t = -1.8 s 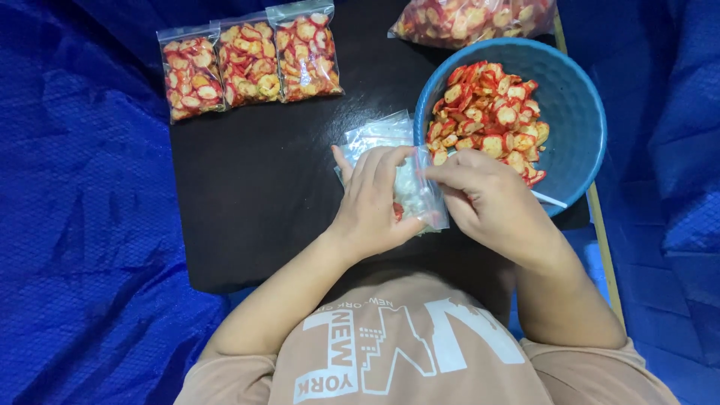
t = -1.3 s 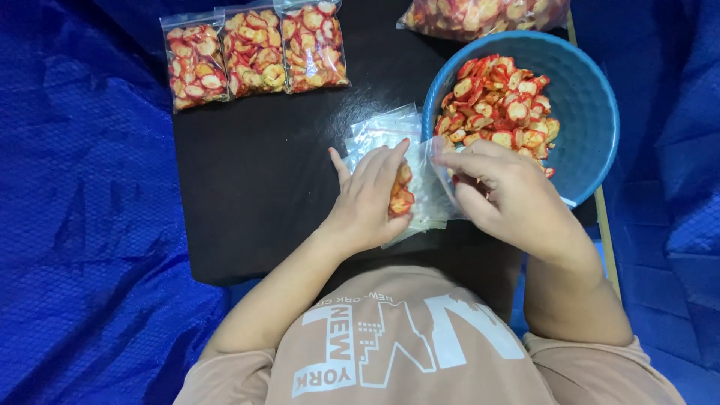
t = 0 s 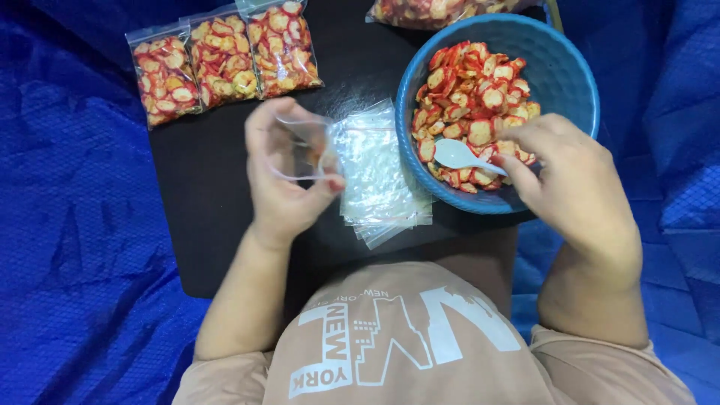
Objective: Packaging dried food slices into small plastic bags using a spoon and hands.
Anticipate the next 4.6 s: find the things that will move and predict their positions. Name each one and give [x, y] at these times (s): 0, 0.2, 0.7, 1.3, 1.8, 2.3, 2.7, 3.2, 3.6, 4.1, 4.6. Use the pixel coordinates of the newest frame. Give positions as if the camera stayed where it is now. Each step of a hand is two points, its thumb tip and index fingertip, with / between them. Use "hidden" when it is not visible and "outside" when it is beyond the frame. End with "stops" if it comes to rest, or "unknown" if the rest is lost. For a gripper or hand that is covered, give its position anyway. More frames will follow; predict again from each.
small clear zip bag: [304, 149] [354, 149] [379, 157] stops
white plastic spoon: [472, 161] [474, 160] [464, 150] [430, 135] [469, 134] [456, 145] [459, 149] [470, 124] [459, 120] [456, 156] [454, 130]
left hand: [343, 176]/[291, 107] [390, 179]/[358, 109] [407, 188]/[375, 125] [408, 190]/[376, 122] [406, 191]/[372, 119] stops
right hand: [502, 154]/[499, 137] [498, 175]/[503, 162] [494, 167]/[483, 153] [469, 148]/[457, 139] [497, 169]/[490, 149] [486, 154]/[469, 149] [489, 163]/[478, 151] [500, 140]/[492, 130] [493, 143]/[478, 128] [489, 169]/[471, 163] [497, 151]/[474, 136]

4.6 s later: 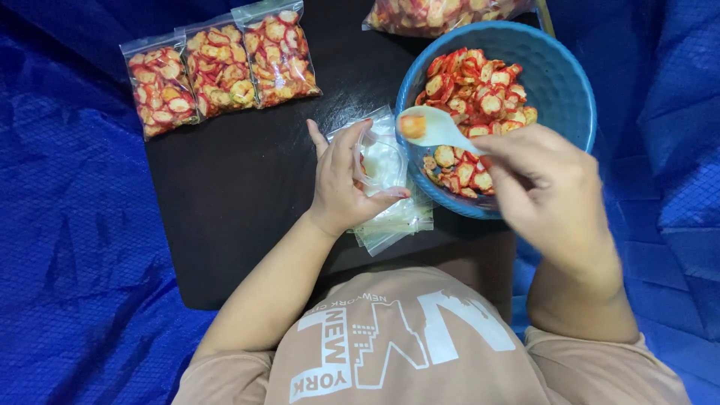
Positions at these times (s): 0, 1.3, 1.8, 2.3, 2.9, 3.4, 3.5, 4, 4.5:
white plastic spoon: [456, 137] [457, 156] [454, 145] [476, 154] [460, 166] [457, 148] [431, 160] [475, 147] [458, 161]
right hand: [499, 158]/[475, 143] [488, 172]/[471, 159] [502, 165]/[478, 150] [519, 184]/[492, 159] [498, 178]/[476, 167] [504, 170]/[476, 152] [480, 182]/[451, 165] [501, 174]/[491, 159] [486, 175]/[472, 158]

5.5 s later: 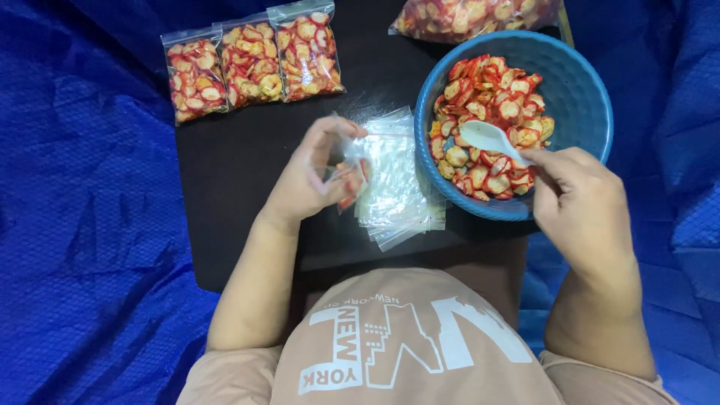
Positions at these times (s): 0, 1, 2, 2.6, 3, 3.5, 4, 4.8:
small clear zip bag: [340, 169] [380, 154] stops
white plastic spoon: [505, 146] [476, 163] [470, 161] [484, 140] [472, 163] [465, 139] [442, 138] [464, 149]
left hand: [363, 181]/[355, 138] [421, 192]/[389, 117] [392, 222]/[387, 117] [405, 220]/[392, 123] [408, 221]/[394, 125] [406, 206]/[390, 125] [406, 203]/[390, 123] [412, 214]/[390, 121]
right hand: [544, 174]/[524, 153] [510, 177]/[491, 169] [505, 173]/[485, 165] [505, 174]/[497, 148] [505, 175]/[487, 164] [512, 167]/[490, 147] [490, 167]/[466, 149] [487, 165]/[473, 159]

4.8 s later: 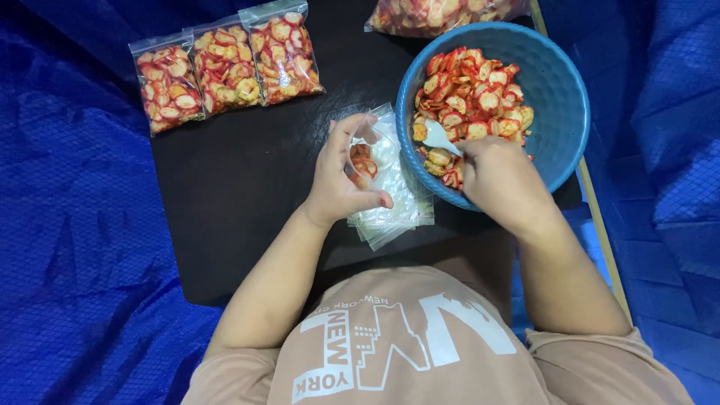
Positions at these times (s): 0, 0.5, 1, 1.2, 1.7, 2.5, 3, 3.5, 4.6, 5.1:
white plastic spoon: [447, 144] [451, 149] [463, 136] [447, 137] [440, 138] [456, 159] [470, 154] [470, 127] [454, 155] [465, 149]
right hand: [470, 158]/[456, 153] [486, 167]/[466, 159] [505, 158]/[484, 141] [501, 164]/[469, 145] [489, 162]/[466, 149] [490, 171]/[470, 165] [514, 167]/[491, 155] [518, 153]/[492, 134] [489, 173]/[467, 161] [509, 164]/[484, 151]

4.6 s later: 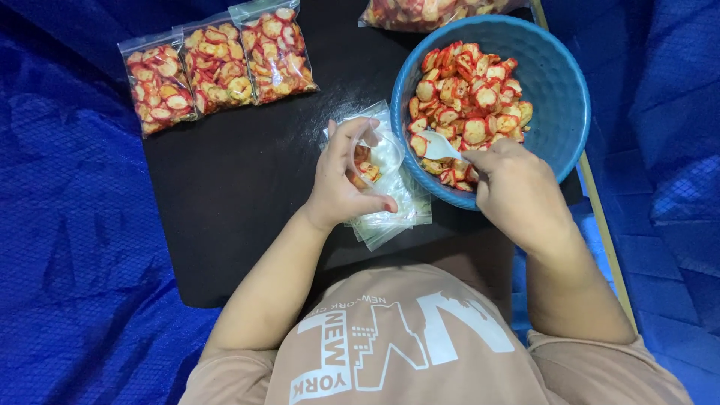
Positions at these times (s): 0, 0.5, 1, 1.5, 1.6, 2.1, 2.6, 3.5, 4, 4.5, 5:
small clear zip bag: [369, 163] [369, 163] [352, 161] [305, 172] [305, 165] [279, 86] [280, 80] [278, 69] [288, 88] [294, 101] [298, 108]
white plastic spoon: [451, 152] [461, 146] [468, 118] [455, 153] stops
left hand: [403, 215]/[372, 125] [396, 208]/[373, 127] [380, 196]/[360, 123] [246, 189]/[310, 125] [274, 213]/[301, 116] [230, 100]/[248, 73] [300, 132]/[279, 83] [299, 121]/[272, 70] [290, 118]/[282, 91] [311, 138]/[293, 96] [310, 134]/[296, 101]
right hand: [486, 171]/[465, 158] [507, 162]/[481, 149] [516, 151]/[492, 132] [360, 263]/[362, 188] [336, 237]/[339, 161] [302, 129]/[294, 89] [312, 122]/[304, 84] [310, 112]/[306, 74] [323, 114]/[314, 87] [313, 104]/[303, 98] [311, 105]/[304, 86]

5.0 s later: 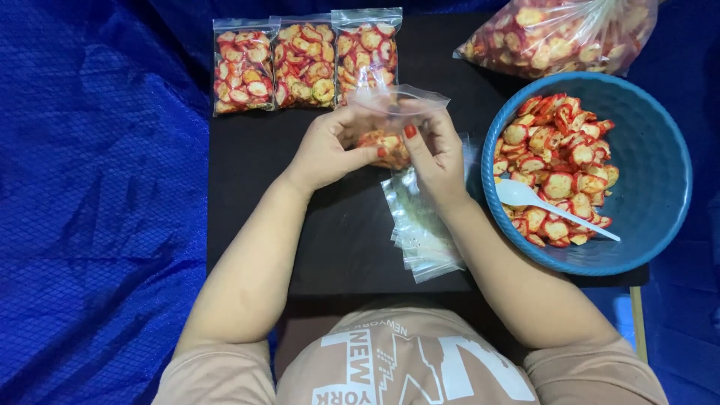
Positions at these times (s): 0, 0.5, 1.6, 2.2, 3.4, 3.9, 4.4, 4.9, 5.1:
small clear zip bag: [389, 126] [377, 149] [388, 100] [382, 128] [375, 147] [364, 132] [443, 171] [451, 186] [448, 187]
white plastic spoon: [547, 206] [547, 206] [547, 206] [547, 206] [547, 206] [539, 204] [543, 195] [531, 193] [532, 194]
left hand: [392, 154]/[385, 118] [384, 152]/[376, 148] [382, 139]/[375, 102] [374, 147]/[369, 73] [429, 184]/[345, 93] [396, 152]/[356, 80] [462, 199]/[458, 118] [477, 228]/[452, 125] [473, 232]/[448, 130]
right hand: [408, 127]/[404, 106] [400, 137]/[388, 129] [382, 143]/[399, 111] [377, 165]/[392, 116] [540, 280]/[539, 245] [558, 226]/[563, 211] [595, 236]/[588, 231] [557, 218]/[547, 208] [569, 213]/[550, 205]

